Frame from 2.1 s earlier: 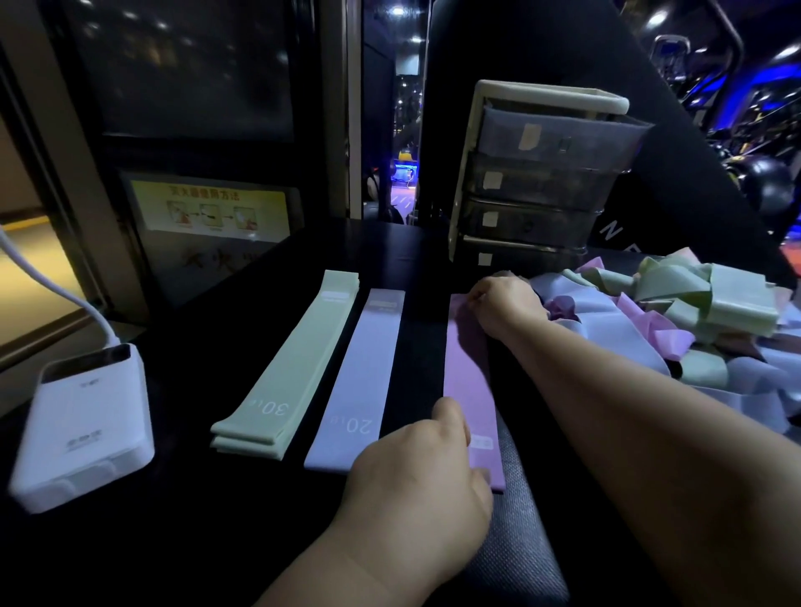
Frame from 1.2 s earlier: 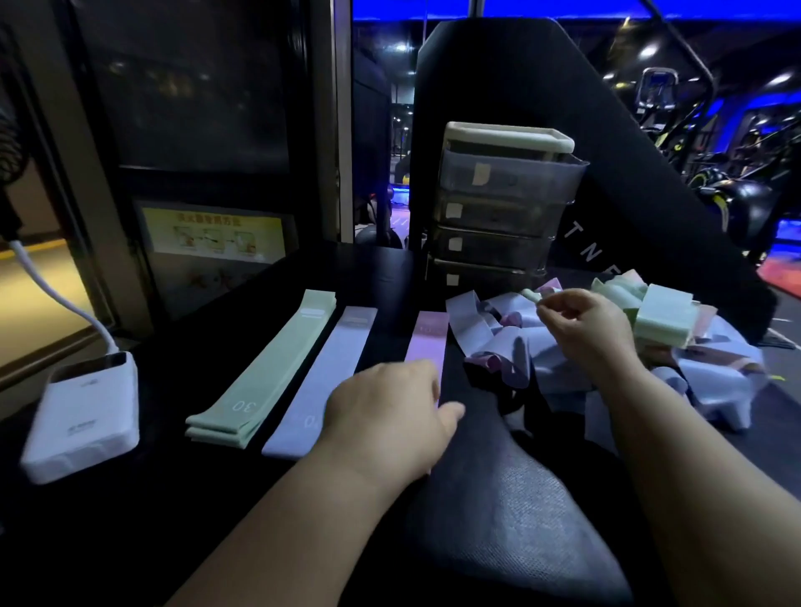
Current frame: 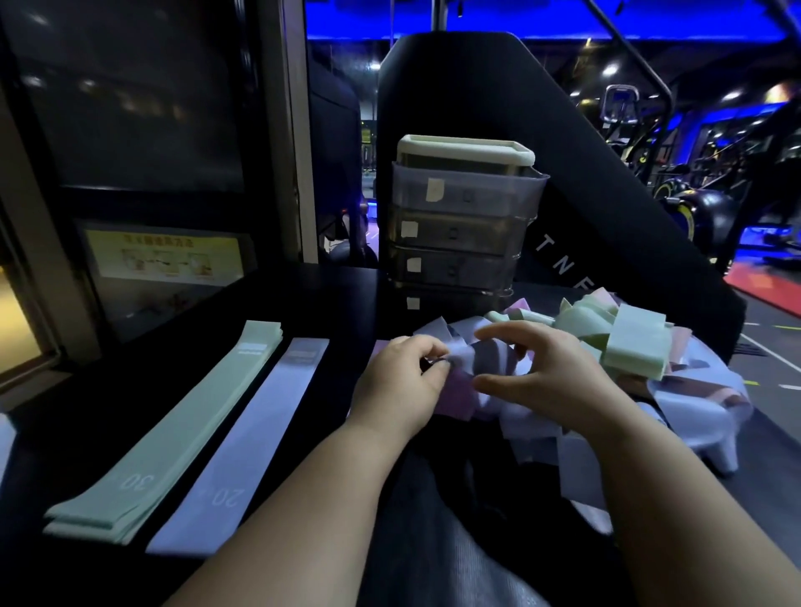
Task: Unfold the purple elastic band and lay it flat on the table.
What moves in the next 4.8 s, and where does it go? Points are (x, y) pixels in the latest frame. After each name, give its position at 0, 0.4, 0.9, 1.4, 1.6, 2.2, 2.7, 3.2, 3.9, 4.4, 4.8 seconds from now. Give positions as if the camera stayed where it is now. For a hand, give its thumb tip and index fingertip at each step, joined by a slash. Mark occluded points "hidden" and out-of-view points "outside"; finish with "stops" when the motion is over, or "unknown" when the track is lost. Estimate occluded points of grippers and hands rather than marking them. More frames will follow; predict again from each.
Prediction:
purple elastic band: (458, 357) (480, 349) (498, 358) (482, 407) (473, 406) (463, 424) (481, 349) (526, 334) (569, 351) (595, 357) (581, 344)
left hand: (446, 357)/(450, 349) (472, 344)/(473, 355) (467, 347)/(470, 344) (470, 349)/(478, 357) (472, 350)/(464, 362) (476, 370)/(467, 332) (502, 363)/(468, 324) (494, 369)/(485, 368) (513, 399)/(495, 392) (465, 417)/(492, 381) (441, 378)/(454, 369)
right hand: (473, 381)/(471, 335) (464, 368)/(467, 345) (486, 373)/(487, 352) (468, 371)/(473, 371) (456, 382)/(470, 363) (465, 387)/(454, 338) (491, 327)/(487, 326) (564, 275)/(558, 283) (632, 295)/(633, 293) (692, 303)/(697, 303) (684, 297)/(689, 299)

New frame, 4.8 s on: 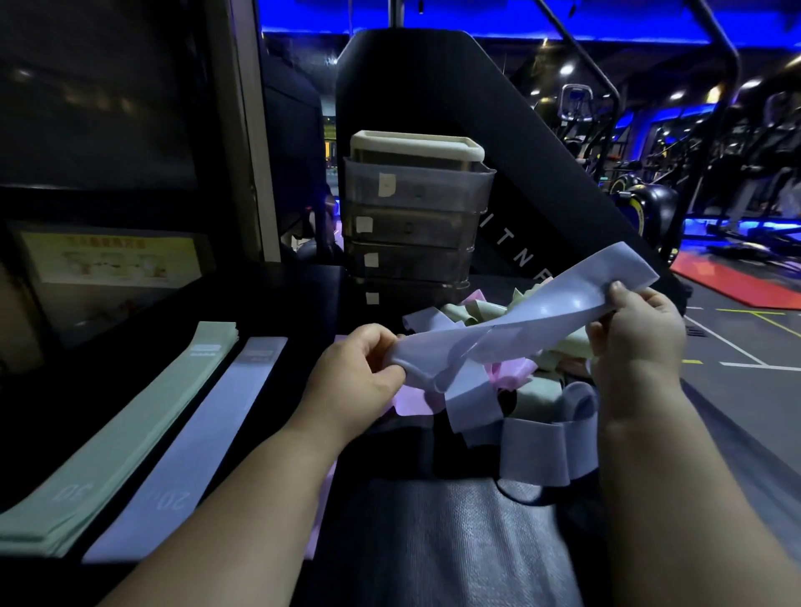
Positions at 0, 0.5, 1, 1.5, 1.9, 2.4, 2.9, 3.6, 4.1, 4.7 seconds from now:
purple elastic band: (516, 328) (513, 316) (514, 318) (460, 342) (369, 389) (275, 383) (207, 401) (209, 434) (216, 438) (208, 438)
left hand: (393, 368)/(404, 359) (364, 348)/(358, 354) (385, 332)/(391, 310) (324, 367)/(347, 373) (238, 451)/(229, 416) (125, 442)/(114, 466) (76, 462)/(70, 499) (103, 493)/(91, 522) (118, 497)/(105, 523) (113, 508)/(57, 535)
right hand: (614, 282)/(617, 284) (613, 281)/(612, 285) (620, 288)/(626, 286) (590, 284)/(593, 279) (507, 311)/(510, 280) (406, 276)/(388, 264) (301, 291)/(282, 286) (275, 341)/(264, 338) (277, 342)/(269, 343) (272, 342)/(272, 344)

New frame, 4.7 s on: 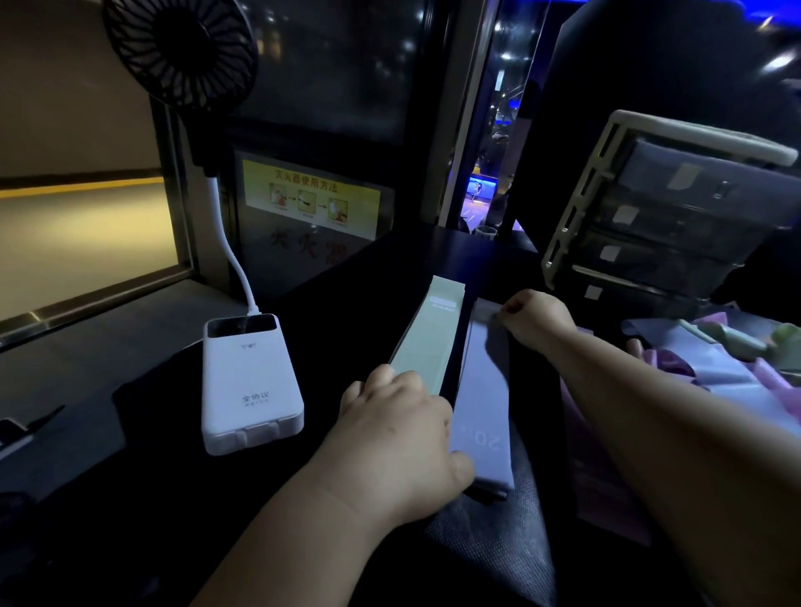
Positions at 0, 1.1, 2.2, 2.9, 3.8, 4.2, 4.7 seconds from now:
purple elastic band: (707, 363) (707, 363) (739, 401) (780, 399) (780, 378) (748, 376) (761, 384)
left hand: (462, 435)/(432, 444) (739, 392)/(719, 389) (745, 369)/(708, 351) outside/(754, 362) (724, 361)/(739, 341) (697, 364)/(698, 342) (728, 357)/(715, 303)
right hand: (504, 313)/(499, 314) (754, 362)/(755, 358) (755, 361)/(779, 370) (792, 338)/(788, 356) outside (794, 378)/(786, 314) outside/(788, 328)

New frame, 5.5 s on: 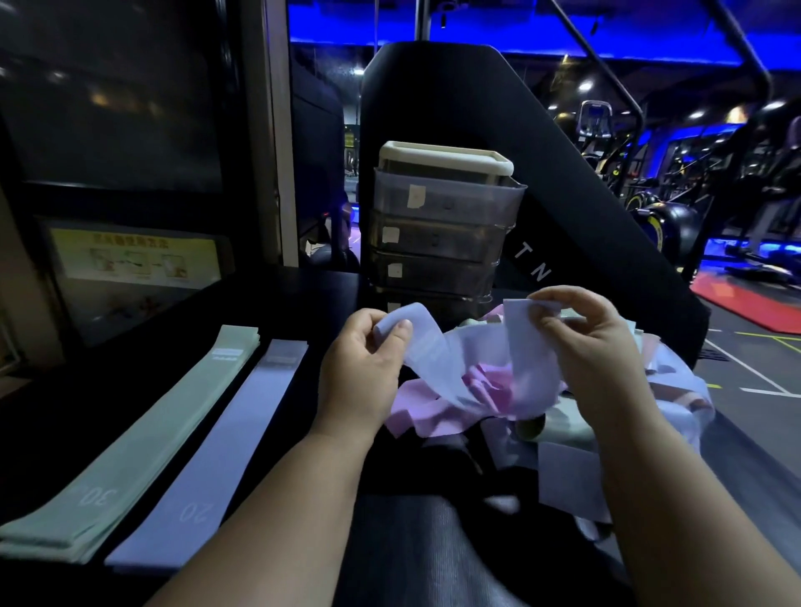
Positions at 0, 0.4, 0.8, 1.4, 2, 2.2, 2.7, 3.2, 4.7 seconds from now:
purple elastic band: (482, 382) (490, 390) (496, 353) (508, 338) (415, 405) (370, 406) (250, 405) (186, 434) (212, 444)
left hand: (402, 319)/(397, 334) (404, 333)/(389, 329) (381, 331)/(381, 326) (371, 319)/(380, 294) (284, 427)/(295, 403) (249, 462)/(246, 459) (157, 497)/(154, 480) (109, 506)/(93, 510) (138, 513)/(121, 510)
right hand: (525, 310)/(525, 303) (578, 301)/(578, 296) (626, 293)/(630, 293) (648, 291)/(662, 286) (536, 318)/(533, 306) (510, 344)/(501, 303) (391, 303)/(374, 295) (298, 318)/(292, 318) (295, 349)/(297, 349)

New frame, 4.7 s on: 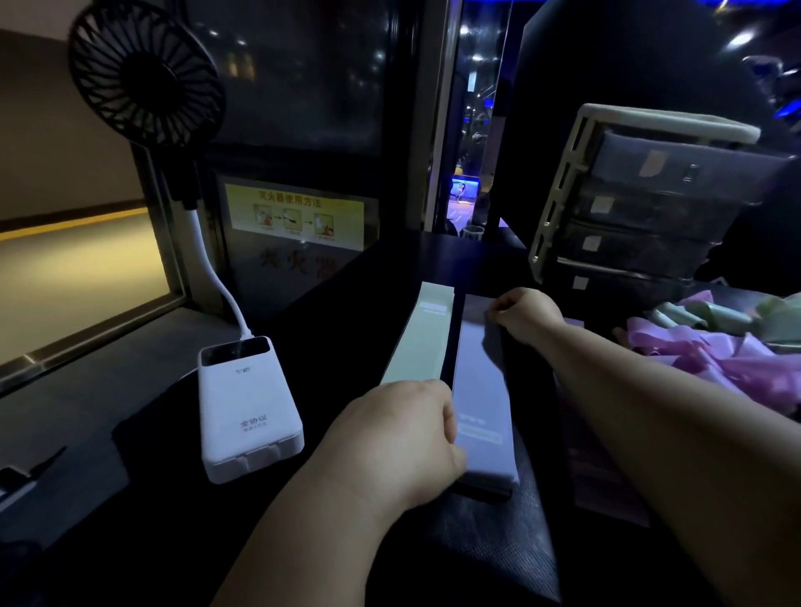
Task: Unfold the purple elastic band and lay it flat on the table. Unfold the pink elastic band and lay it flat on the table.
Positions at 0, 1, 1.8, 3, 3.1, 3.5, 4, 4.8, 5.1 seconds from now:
purple elastic band: (482, 388) (510, 385) stops
pink elastic band: (695, 353) (695, 353) (694, 385) outside outside outside outside (755, 388) (738, 413)
left hand: (457, 436)/(448, 431) (579, 388)/(553, 384) (647, 403)/(636, 370) (738, 378)/(738, 367) (721, 386)/(735, 371) (659, 353)/(681, 343) (665, 337)/(684, 326) (699, 323)/(697, 329) (699, 320)/(694, 330)
right hand: (492, 312)/(491, 312) (624, 290)/(629, 295) (758, 365)/(757, 356) outside outside outside outside outside/(766, 343) outside/(735, 397)

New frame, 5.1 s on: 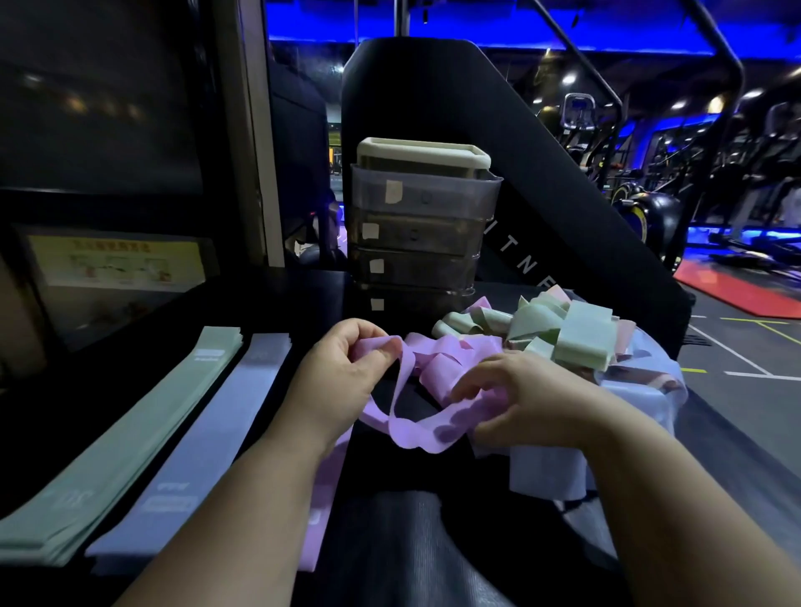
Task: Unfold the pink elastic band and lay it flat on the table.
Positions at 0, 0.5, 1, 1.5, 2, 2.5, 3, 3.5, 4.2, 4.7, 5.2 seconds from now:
pink elastic band: (428, 419) (411, 415) (457, 380) (497, 364) (505, 341) (502, 338) (499, 343) (510, 357) (449, 386) (350, 401) (327, 420)
left hand: (390, 337)/(388, 346) (394, 336)/(391, 346) (388, 339)/(384, 339) (378, 376)/(384, 374) (382, 369)/(386, 339) (406, 379)/(397, 334) (380, 364)/(395, 350) (395, 402)/(399, 344) (322, 452)/(326, 463) (259, 480)/(249, 469) (269, 492)/(243, 490)
right hand: (468, 439)/(446, 401) (404, 487)/(417, 432) (491, 340)/(486, 344) (615, 281)/(609, 283) (642, 294)/(620, 273) (632, 310)/(631, 269) (632, 314)/(624, 287) (637, 309)/(631, 277) (557, 295)/(552, 273) (431, 304)/(411, 277) (365, 328)/(349, 316)

